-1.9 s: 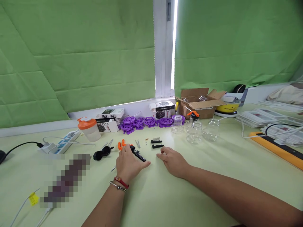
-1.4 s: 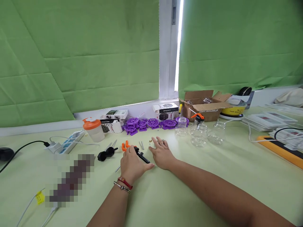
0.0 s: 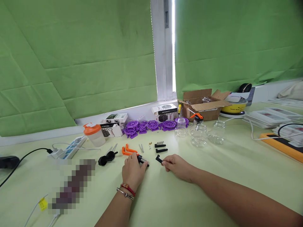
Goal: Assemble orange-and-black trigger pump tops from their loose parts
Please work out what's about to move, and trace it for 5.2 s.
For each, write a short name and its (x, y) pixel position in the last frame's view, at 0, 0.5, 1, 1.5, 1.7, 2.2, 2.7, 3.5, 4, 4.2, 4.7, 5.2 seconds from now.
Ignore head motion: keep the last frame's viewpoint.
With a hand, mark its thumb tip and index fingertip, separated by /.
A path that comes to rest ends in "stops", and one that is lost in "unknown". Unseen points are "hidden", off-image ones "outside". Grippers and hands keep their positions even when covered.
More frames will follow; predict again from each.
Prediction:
black plastic pump tube: (160, 160) (162, 161) (160, 161) (164, 153) (163, 155) (166, 150) (160, 155) (161, 154) stops
small metal spring: hidden hidden hidden (160, 159) (159, 161) (156, 158) (156, 160) (157, 160) (159, 161) (160, 162) (161, 156) (161, 138)
left hand: (145, 161)/(139, 158) (160, 171)/(159, 162) (163, 170)/(162, 163) (160, 167)/(159, 162) (159, 169)/(160, 161) (154, 162)/(155, 160) (153, 164)/(155, 161) (155, 164)/(157, 161) (159, 163)/(162, 158) (158, 162)/(161, 158) (156, 161)/(155, 155) (156, 162)/(156, 157)
right hand: (163, 164)/(168, 171) (165, 160)/(167, 165) (161, 155)/(165, 160) (167, 145)/(169, 152) (166, 146)/(167, 153) (169, 146)/(171, 148) (164, 152)/(169, 158) (165, 153)/(166, 156) (160, 160)/(160, 164) (160, 162)/(159, 164) (162, 155)/(161, 157) (165, 137)/(164, 138)

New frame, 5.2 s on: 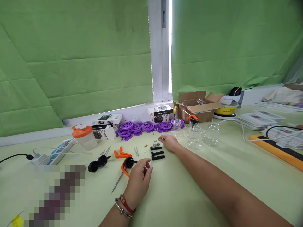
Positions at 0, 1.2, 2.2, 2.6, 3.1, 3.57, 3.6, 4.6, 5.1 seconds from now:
black pump cap with stem: (129, 163) (129, 163) (129, 163) (129, 163) (129, 163) (129, 163) (129, 163) (131, 163) (146, 167)
orange trigger lever: (124, 168) (124, 168) (124, 168) (124, 168) (124, 168) (124, 168) (124, 168) (129, 181) (138, 171)
left hand: (152, 168)/(152, 162) (153, 169)/(154, 164) (153, 169)/(155, 164) (154, 169)/(155, 164) (154, 169)/(155, 165) (153, 169)/(155, 164) (152, 168)/(153, 163) (132, 166)/(129, 168) (142, 170)/(148, 163)
right hand: (160, 139)/(159, 141) (153, 143)/(150, 141) (162, 134)/(158, 134) (164, 134)/(160, 133) (166, 144)/(161, 144) (165, 145)/(159, 146) (165, 145)/(159, 146) (166, 143)/(160, 145) (147, 160)/(146, 162)

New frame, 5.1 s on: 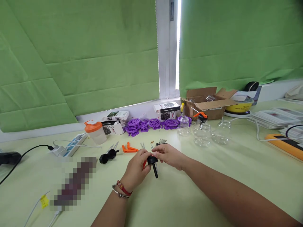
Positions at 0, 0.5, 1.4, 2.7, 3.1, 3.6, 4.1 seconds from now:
black pump cap with stem: (152, 161) (151, 167) (130, 149) (137, 151) (138, 154) (117, 155) (101, 156)
orange trigger lever: (145, 164) (147, 163) (127, 161) (137, 163) (144, 155) (147, 149) (132, 159)
thin metal spout tube: hidden hidden (149, 153) (149, 168) (145, 158) (142, 147) (141, 147)
left hand: (149, 163)/(155, 158) (147, 167)/(152, 161) (130, 152)/(133, 148) (138, 148)/(138, 145) (141, 152)/(139, 149) unknown
right hand: (153, 154)/(153, 156) (154, 161)/(155, 165) (156, 156)/(157, 159) (136, 159)/(137, 154) (140, 162)/(146, 158) (142, 147)/(145, 151) (140, 161)/(140, 164)

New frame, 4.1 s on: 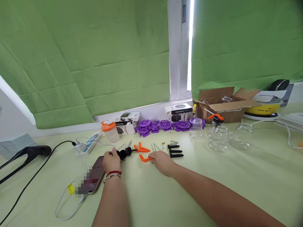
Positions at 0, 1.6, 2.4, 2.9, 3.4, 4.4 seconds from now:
black pump cap with stem: (116, 153) (125, 152) (121, 154) (118, 155) stops
orange trigger lever: (144, 158) (140, 153) stops
orange-and-black trigger pump top: (217, 119) (217, 114) (213, 104) (173, 159) (172, 168) (169, 160)
clear conical bottle: (214, 131) (216, 128) (202, 118) (195, 144) (182, 197) (176, 194)
small brass nozzle tip: hidden hidden (202, 81) (163, 132) (192, 156) (185, 152)
left hand: (115, 148)/(114, 154) (124, 148)/(117, 153) (125, 143)/(119, 141) (175, 170)/(168, 147) (175, 181)/(176, 160) (166, 159)/(171, 157)
right hand: (152, 161)/(151, 164) (213, 119)/(218, 116) (204, 112)/(212, 108) (169, 166)/(176, 162) (188, 147)/(195, 158) (186, 150)/(186, 153)

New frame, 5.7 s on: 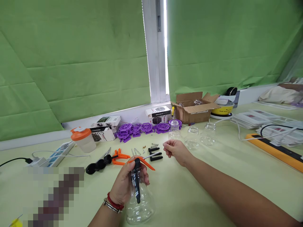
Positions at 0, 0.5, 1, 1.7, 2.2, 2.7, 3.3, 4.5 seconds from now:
orange-and-black trigger pump top: (137, 165) (140, 168) (138, 166) (132, 159) (134, 167) (135, 169) (135, 170) (123, 164)
clear conical bottle: (139, 203) (135, 203) (133, 201) (149, 179) (155, 166) (153, 166) (155, 171) (174, 142)
small brass nozzle tip: (164, 145) (144, 144) (142, 143) hidden hidden hidden hidden hidden
left hand: (137, 162)/(142, 161) (141, 164)/(144, 166) (139, 163)/(143, 164) (129, 159)/(133, 151) (137, 158)/(136, 166) (136, 158)/(135, 167) (136, 157)/(136, 168) (122, 153)/(125, 161)
right hand: (162, 144)/(164, 147) (147, 145)/(143, 145) (145, 143)/(142, 144) (156, 175)/(151, 171) (158, 173)/(158, 157) (164, 164)/(158, 152) (166, 177)/(157, 166) (175, 151)/(180, 136)

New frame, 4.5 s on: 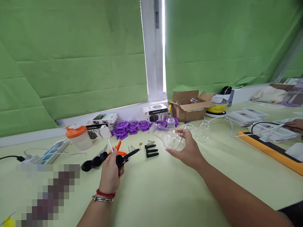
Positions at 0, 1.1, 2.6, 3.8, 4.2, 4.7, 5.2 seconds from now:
orange-and-black trigger pump top: (119, 161) (124, 162) (125, 162) (135, 155) (137, 155) (137, 157) (139, 160)
clear conical bottle: (169, 138) (175, 135) stops
clear conical bottle: (203, 132) (203, 132) (189, 133) stops
left hand: (119, 150)/(121, 158) (124, 151)/(126, 158) (125, 151)/(127, 160) (154, 178)/(130, 145) (157, 176)/(135, 148) (152, 175)/(138, 152) (151, 175)/(139, 156)
right hand: (170, 148)/(176, 133) (174, 142)/(181, 140) (201, 121)/(193, 126) (150, 158)/(154, 178) (147, 163)/(151, 179) (146, 172)/(151, 177) (149, 174)/(145, 172)

